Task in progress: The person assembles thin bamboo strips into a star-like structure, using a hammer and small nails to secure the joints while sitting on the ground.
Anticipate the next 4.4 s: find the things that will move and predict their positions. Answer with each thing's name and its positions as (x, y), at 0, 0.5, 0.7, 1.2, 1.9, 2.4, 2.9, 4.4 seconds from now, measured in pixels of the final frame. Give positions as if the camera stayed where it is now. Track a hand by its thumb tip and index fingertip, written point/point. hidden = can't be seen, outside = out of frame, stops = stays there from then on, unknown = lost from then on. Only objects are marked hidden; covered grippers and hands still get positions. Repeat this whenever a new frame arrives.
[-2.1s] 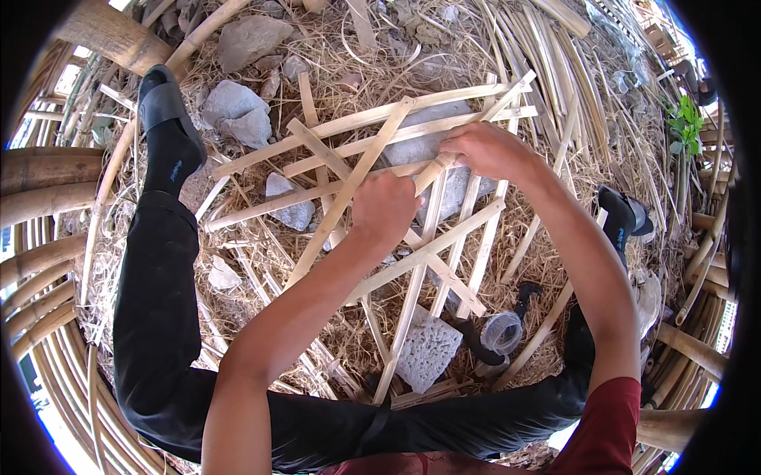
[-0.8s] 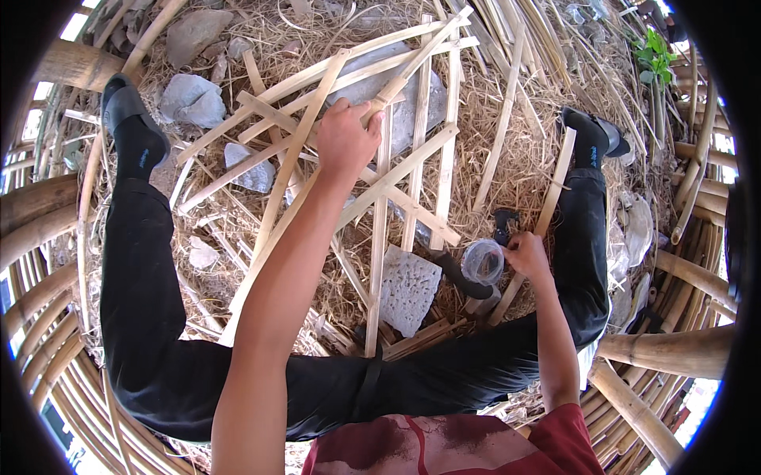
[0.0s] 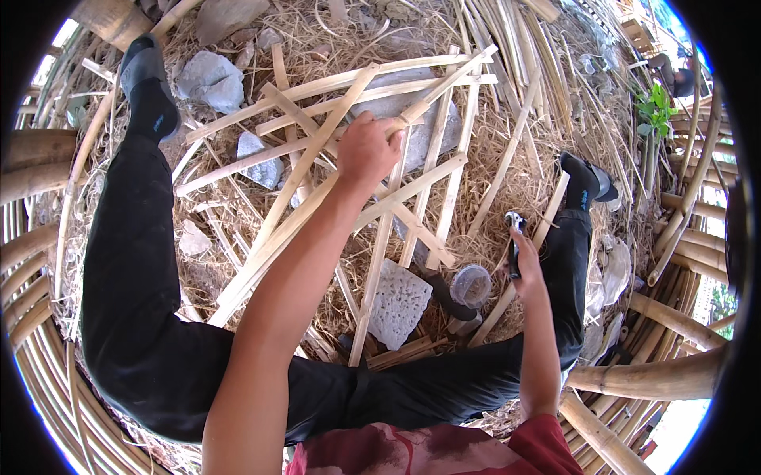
black claw hammer: (515, 243) (523, 181) (481, 152) (448, 129) (453, 121) (438, 117) (488, 111) (471, 99)
right hand: (511, 238)/(515, 241) (516, 192)/(519, 196) (478, 161)/(487, 176) (451, 139)/(465, 146) (454, 127)/(463, 134) (438, 136)/(452, 141) (461, 123)/(468, 121) (461, 119)/(467, 131)

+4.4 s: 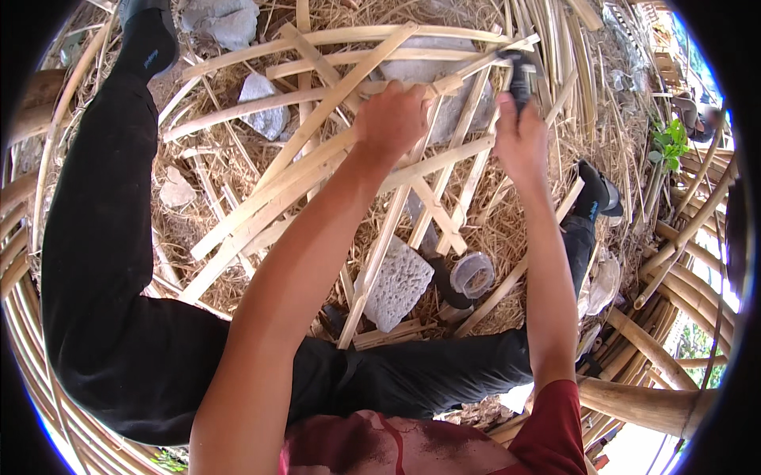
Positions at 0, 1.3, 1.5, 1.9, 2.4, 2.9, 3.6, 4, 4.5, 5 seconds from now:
black claw hammer: (520, 83) (493, 134) (496, 116) (483, 100) (469, 112) (464, 115) (460, 109) (476, 134) (472, 131) (510, 120)
right hand: (497, 100)/(498, 114) (493, 112)/(491, 102) (500, 108)/(497, 99) (486, 112)/(488, 93) (478, 122)/(477, 113) (476, 112)/(477, 108) (459, 101)/(467, 97) (465, 113)/(471, 105) (471, 110)/(476, 108) (503, 122)/(507, 117)

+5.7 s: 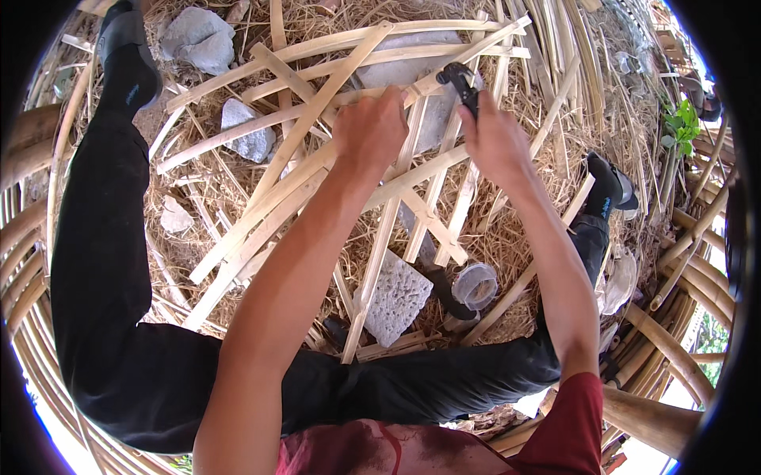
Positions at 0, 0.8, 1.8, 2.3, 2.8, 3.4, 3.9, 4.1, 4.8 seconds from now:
woven bamboo strip star frame: (361, 140) (361, 142) (323, 66) (297, 74) (266, 84) (259, 11) (315, 56) (343, 91) (372, 128)
black claw hammer: (467, 95) (455, 88) (501, 216) (501, 216) (501, 216) (501, 216) (501, 216) (501, 216) (499, 194)
left hand: (402, 99)/(394, 102) (401, 96)/(387, 108) outside unknown
right hand: (468, 100)/(484, 107) (451, 103)/(470, 112) (302, 191)/(305, 167) (280, 303)/(268, 286) (195, 236)/(193, 220) (181, 234)/(182, 228) (378, 175)/(385, 156) (452, 122)/(456, 113) (495, 211)/(505, 203)

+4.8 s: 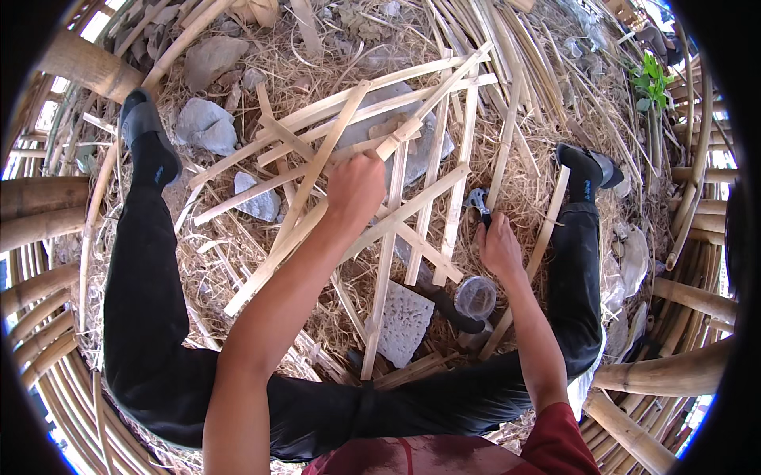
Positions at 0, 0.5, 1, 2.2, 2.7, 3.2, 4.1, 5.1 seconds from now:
black claw hammer: (483, 211) (506, 186) (449, 100) (416, 126) (447, 127) (434, 170) (436, 166) (433, 220)
right hand: (484, 228)/(493, 219) (489, 195)/(494, 196) (450, 110)/(459, 114) (434, 77)/(452, 92) (438, 131)/(453, 128) (439, 181)/(447, 154) (440, 181)/(454, 152) (425, 189)/(439, 169)

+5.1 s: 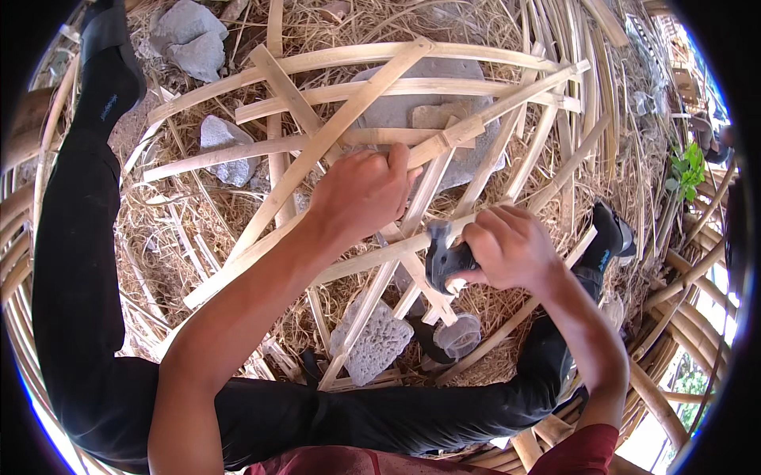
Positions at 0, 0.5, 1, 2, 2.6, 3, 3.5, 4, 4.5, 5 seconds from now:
woven bamboo strip star frame: (369, 180) (369, 182) (357, 182) (360, 183) (369, 180) (363, 177) (366, 178) (352, 179) (362, 177) (357, 174)
black claw hammer: (452, 256) (448, 244) (531, 142) (484, 210) (494, 212) (459, 184) (422, 175) (476, 202) (449, 175) (528, 167)
left hand: (405, 175)/(390, 169) (407, 171)/(388, 167) (404, 175)/(386, 168) (410, 154)/(394, 161) (411, 152)/(394, 158) (404, 150)/(388, 155) (409, 152)/(396, 153) (399, 148)/(383, 154) (404, 145)/(390, 149) (401, 145)/(387, 148)
right hand: (453, 207)/(477, 187) (456, 201)/(479, 179) (532, 152)/(530, 146) (520, 177)/(495, 183) (493, 163)/(475, 171) (485, 144)/(462, 165) (476, 136)/(449, 154) (506, 165)/(483, 184) (494, 137)/(481, 148) (536, 127)/(516, 133)

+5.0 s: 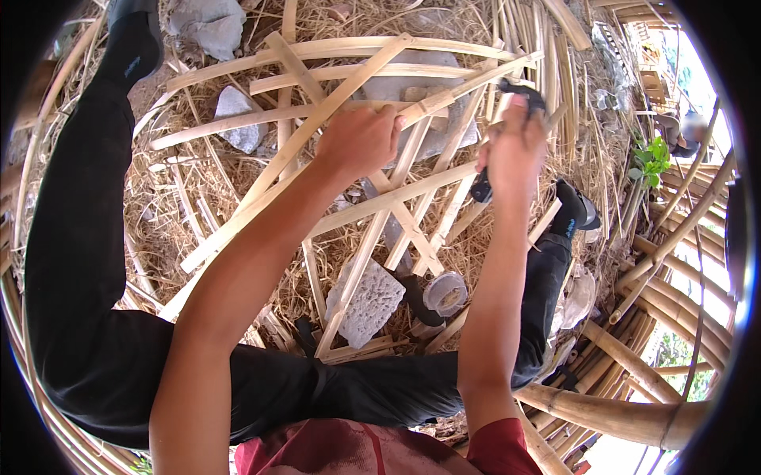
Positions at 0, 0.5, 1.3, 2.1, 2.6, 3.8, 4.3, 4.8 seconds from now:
woven bamboo strip star frame: (359, 145) (358, 146) (366, 148) (359, 151) (361, 162) (374, 169) (381, 173) (376, 158)
black claw hammer: (502, 137) (473, 138) (454, 126) (473, 52) (435, 37) (497, 102) (485, 142) (526, 191)
left hand: (398, 120)/(385, 125) (399, 119)/(385, 122) (405, 117)/(390, 121) (402, 134)/(387, 129) (409, 145)/(399, 130) (411, 154)/(406, 137) (404, 156)/(400, 146) (416, 156)/(408, 141)
right hand: (508, 104)/(491, 113) (465, 96)/(464, 104) (444, 103)/(454, 120) (463, 51)/(466, 48) (434, 63)/(446, 70) (461, 80)/(481, 94) (456, 95)/(462, 106) (514, 191)/(523, 184)

